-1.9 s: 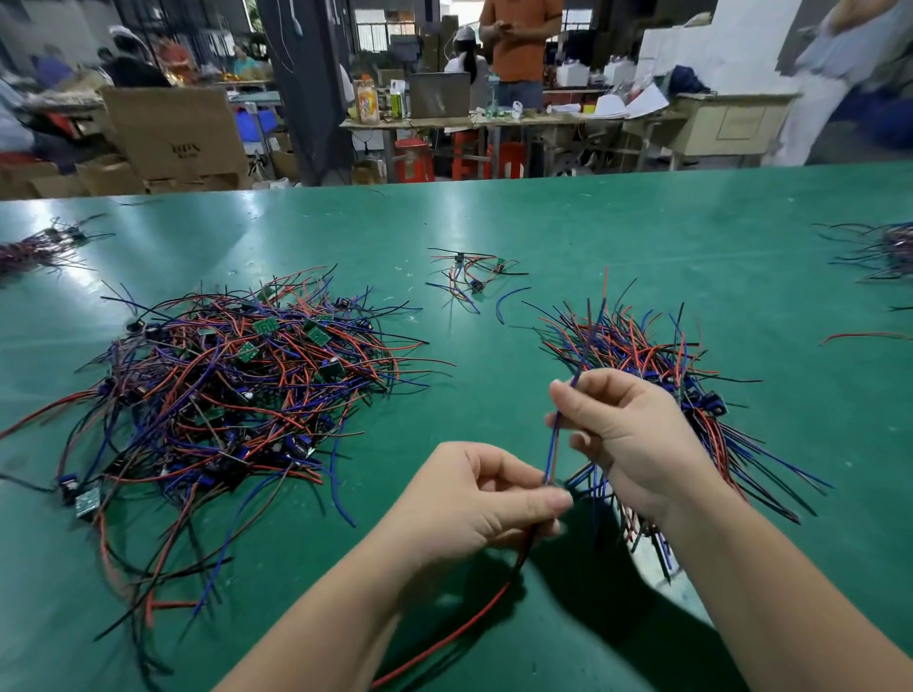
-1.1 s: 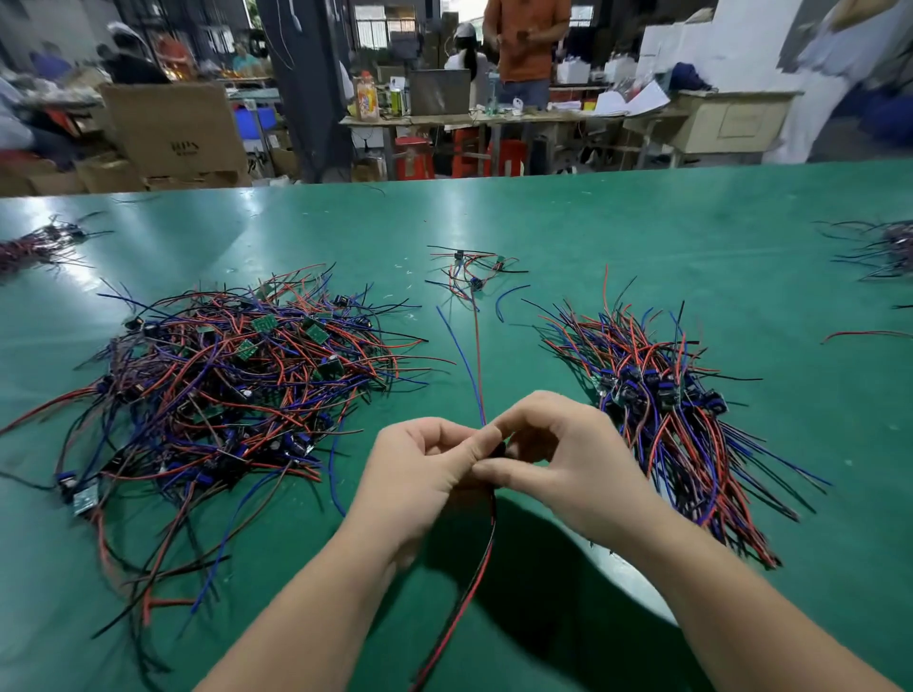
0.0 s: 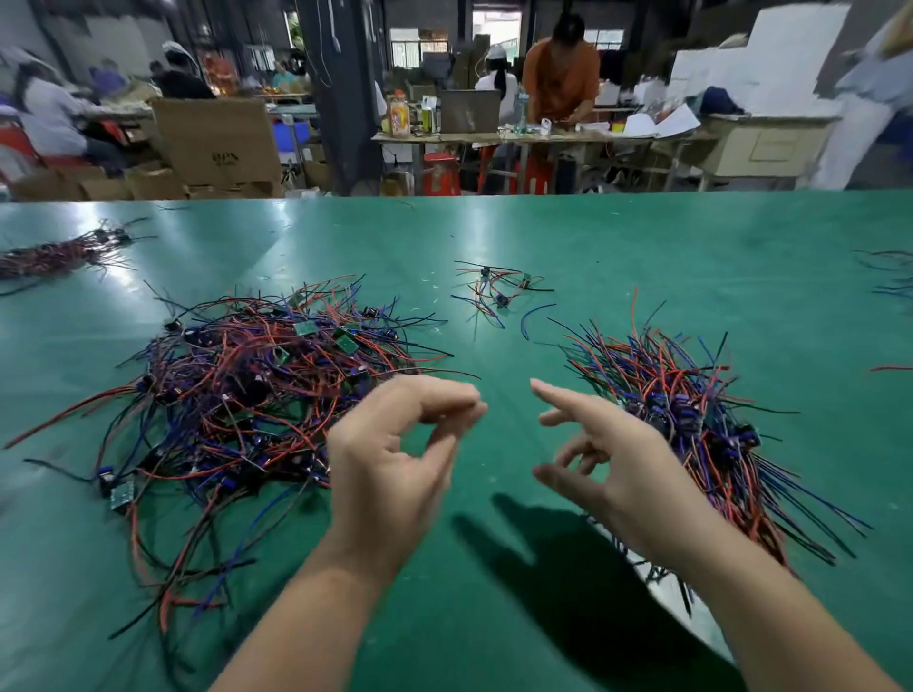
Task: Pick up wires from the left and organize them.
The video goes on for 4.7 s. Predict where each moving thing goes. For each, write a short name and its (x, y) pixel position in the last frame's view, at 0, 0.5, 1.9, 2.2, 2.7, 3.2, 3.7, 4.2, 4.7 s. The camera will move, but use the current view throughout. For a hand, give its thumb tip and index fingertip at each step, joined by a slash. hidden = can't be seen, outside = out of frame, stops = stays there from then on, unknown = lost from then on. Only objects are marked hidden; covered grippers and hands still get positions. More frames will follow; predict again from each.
small circuit module with red, blue and black wires: (435, 428) (564, 460) (556, 536) (491, 425) (552, 472) (584, 599) (527, 462) (651, 392) hidden
left hand: (475, 401)/(477, 392) (451, 367)/(497, 399) (579, 551)/(584, 522) (535, 440)/(477, 433) (562, 473)/(551, 460) (601, 590)/(582, 561) (525, 451)/(531, 457) (379, 407)/(381, 390) (344, 409)/(341, 415)
right hand: (526, 461)/(520, 390) (599, 393)/(587, 390) (622, 380)/(580, 405) (538, 450)/(516, 442) (544, 442)/(539, 449) (645, 366)/(645, 368) (518, 485)/(525, 455) (648, 403)/(651, 384) (633, 413)/(625, 398)

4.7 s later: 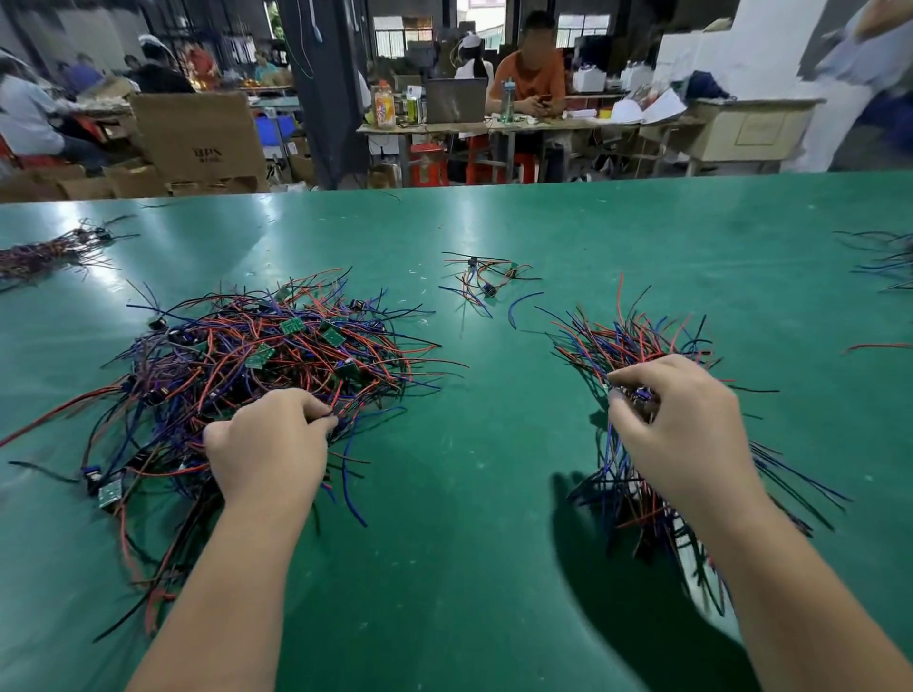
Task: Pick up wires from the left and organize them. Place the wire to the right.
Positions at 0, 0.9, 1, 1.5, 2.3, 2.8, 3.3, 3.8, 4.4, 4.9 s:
small circuit module with red, blue and black wires: (317, 425) (521, 396) (515, 400) (503, 413) (534, 477) (569, 560) (466, 407) (582, 432) (574, 560) (514, 445)
left hand: (331, 401)/(329, 407) (492, 408)/(472, 371) (502, 412)/(489, 405) (499, 402)/(515, 449) (551, 469)/(561, 478) (579, 560)/(611, 550) (495, 417)/(457, 396) (531, 446)/(537, 430) (583, 540)/(583, 558) (513, 432)/(531, 458)
right hand: (617, 395)/(609, 381) (596, 365)/(570, 362) (593, 365)/(567, 361) (511, 421)/(501, 464) (531, 421)/(533, 435) (618, 359)/(593, 392) (533, 407)/(491, 440) (577, 384)/(555, 391) (606, 366)/(598, 377) (504, 456)/(507, 438)

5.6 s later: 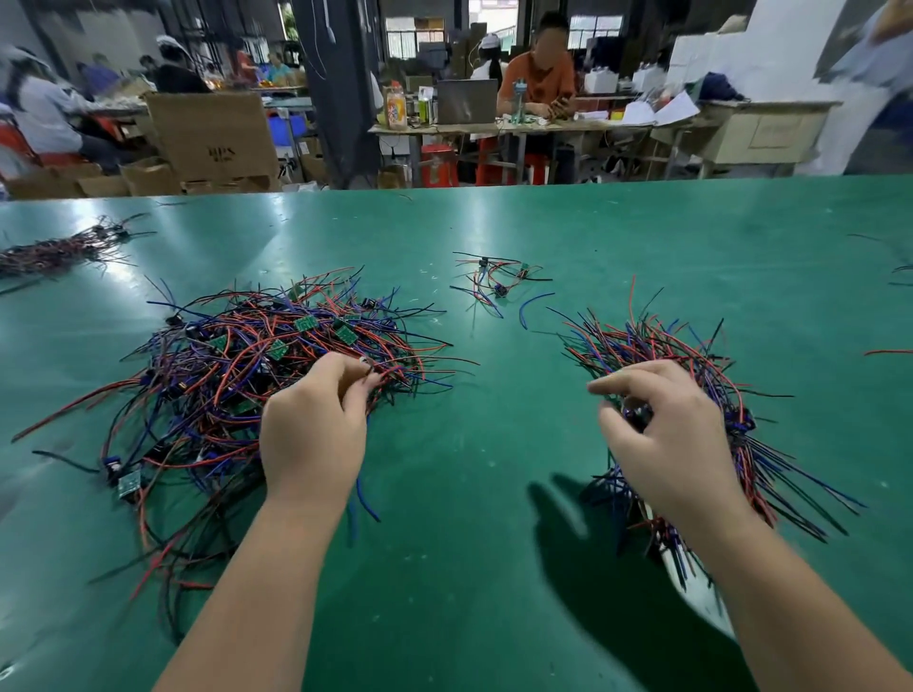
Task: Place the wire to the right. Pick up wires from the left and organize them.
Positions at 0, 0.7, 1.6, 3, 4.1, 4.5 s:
small circuit module with red, blue and black wires: (359, 385) (544, 433) (543, 451) (578, 532) (557, 440) (583, 534)
left hand: (371, 370)/(366, 373) (512, 459)/(532, 413) (544, 425)/(549, 432) (586, 534)/(614, 511) (528, 443)/(535, 419) (600, 545)/(585, 527)
right hand: (603, 407)/(585, 388) (574, 390)/(557, 383) (559, 430)/(551, 415) (626, 355)/(621, 346) (556, 415)/(546, 419) (611, 369)/(617, 372)

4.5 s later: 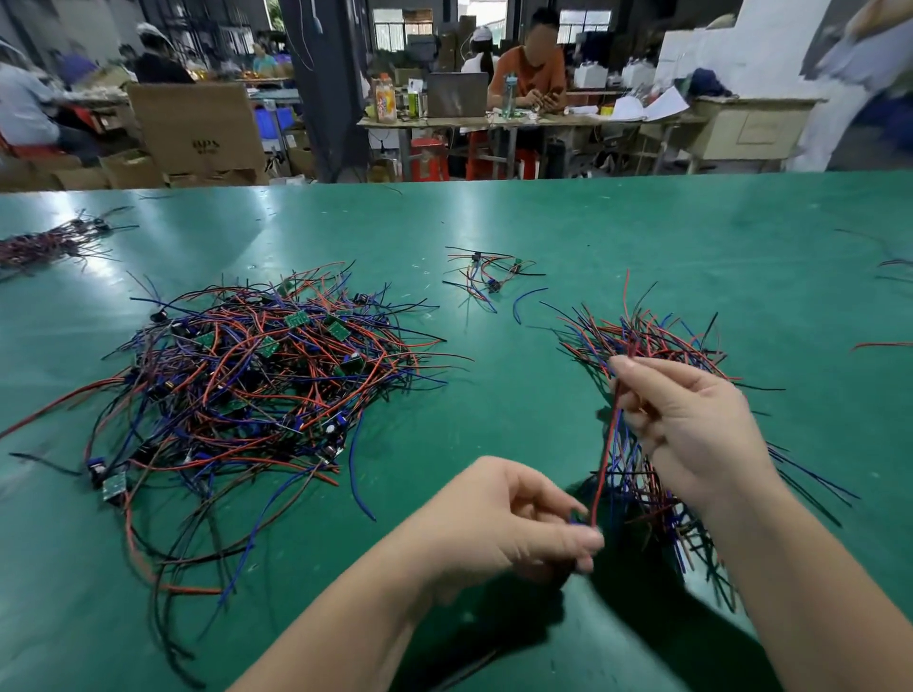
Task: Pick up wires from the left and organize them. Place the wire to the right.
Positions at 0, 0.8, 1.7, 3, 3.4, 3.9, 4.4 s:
small circuit module with red, blue and black wires: (582, 531) (520, 420) hidden hidden hidden hidden hidden
small circuit module with red, blue and black wires: hidden hidden (342, 397) (523, 431) (544, 485) (546, 536) (525, 420)
left hand: (600, 541)/(585, 524) (498, 397)/(525, 416) (361, 376)/(346, 375) (526, 407)/(524, 436) (564, 474)/(544, 498) (573, 503)/(604, 516) (554, 442)/(523, 411)
right hand: (609, 364)/(615, 367) (516, 439)/(520, 420) (617, 393)/(603, 371) (546, 416)/(521, 407) (561, 401)/(560, 395) (626, 346)/(603, 365) (547, 435)/(514, 406)

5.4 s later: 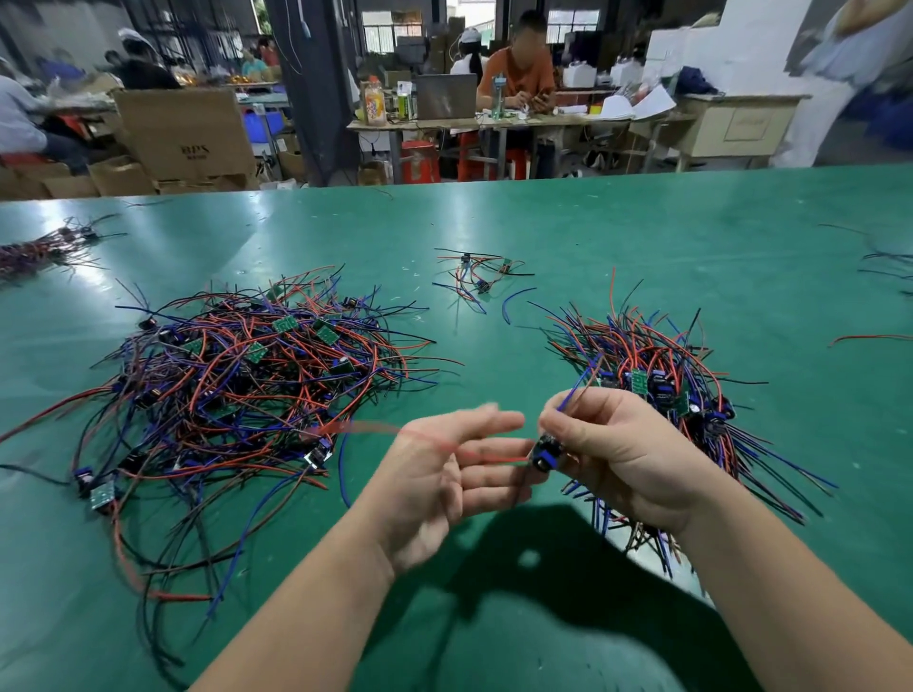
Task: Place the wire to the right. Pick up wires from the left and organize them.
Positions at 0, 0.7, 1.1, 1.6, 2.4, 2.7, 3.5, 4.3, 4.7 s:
small circuit module with red, blue and black wires: (546, 452) (553, 548) (491, 447) (677, 378) hidden hidden hidden hidden hidden
small circuit module with red, blue and black wires: hidden hidden hidden hidden (383, 385) (466, 435) (523, 464) (514, 449) (546, 420)
left hand: (515, 426)/(533, 429) (565, 548)/(572, 544) (504, 433)/(502, 446) (357, 422)/(344, 401) (373, 339)/(370, 340) (467, 388)/(473, 386) (535, 467)/(535, 463) (521, 467)/(504, 423) (509, 446)/(522, 416)
right hand: (544, 423)/(546, 425) (633, 350)/(632, 349) (483, 468)/(497, 436) (664, 367)/(670, 343) (522, 423)/(499, 414) (516, 411)/(488, 412) (523, 422)/(535, 425) (545, 417)/(529, 399) (551, 402)/(538, 402)

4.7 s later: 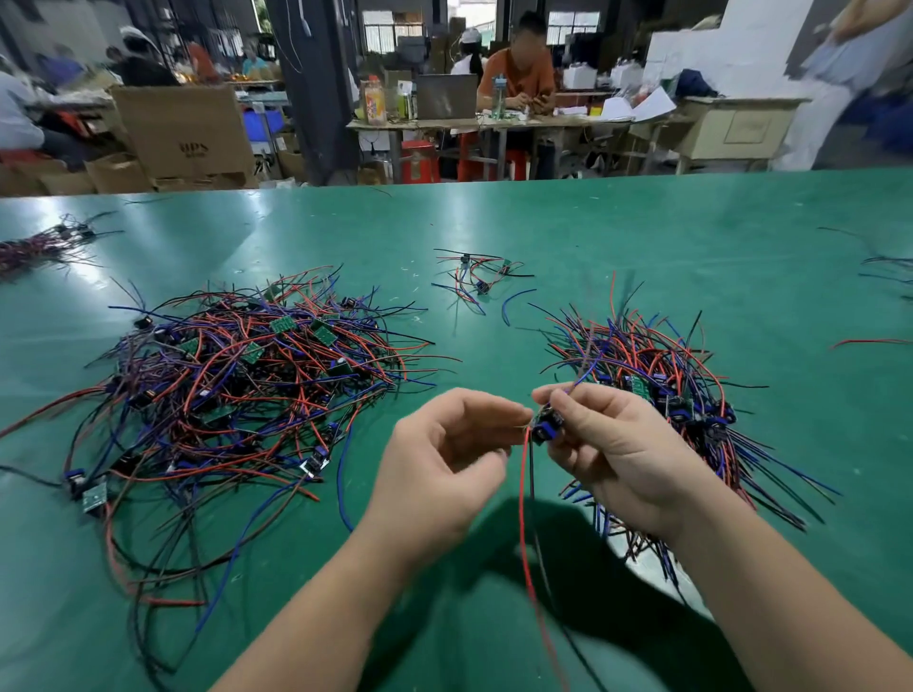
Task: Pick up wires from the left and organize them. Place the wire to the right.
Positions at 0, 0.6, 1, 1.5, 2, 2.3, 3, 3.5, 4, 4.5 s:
small circuit module with red, blue and black wires: (546, 425) (559, 570) (502, 452) (662, 389) hidden hidden hidden hidden hidden hidden
small circuit module with red, blue and black wires: hidden hidden hidden hidden (359, 405) (484, 445) (521, 439) (520, 456) (540, 490) (534, 532)
left hand: (508, 451)/(522, 421) (574, 581)/(560, 566) (516, 452)/(505, 454) (362, 438)/(336, 422) (387, 381)/(380, 386) (468, 395)/(462, 399) (484, 392)/(470, 430) (539, 462)/(530, 469) (553, 493)/(546, 488) (553, 508)/(577, 507)
right hand: (551, 406)/(538, 407) (616, 366)/(607, 359) (503, 468)/(502, 416) (633, 398)/(656, 338) (585, 401)/(566, 382) (512, 439)/(492, 422) (523, 436)/(535, 428) (522, 443)/(514, 416) (589, 378)/(592, 382) (638, 351)/(574, 366)

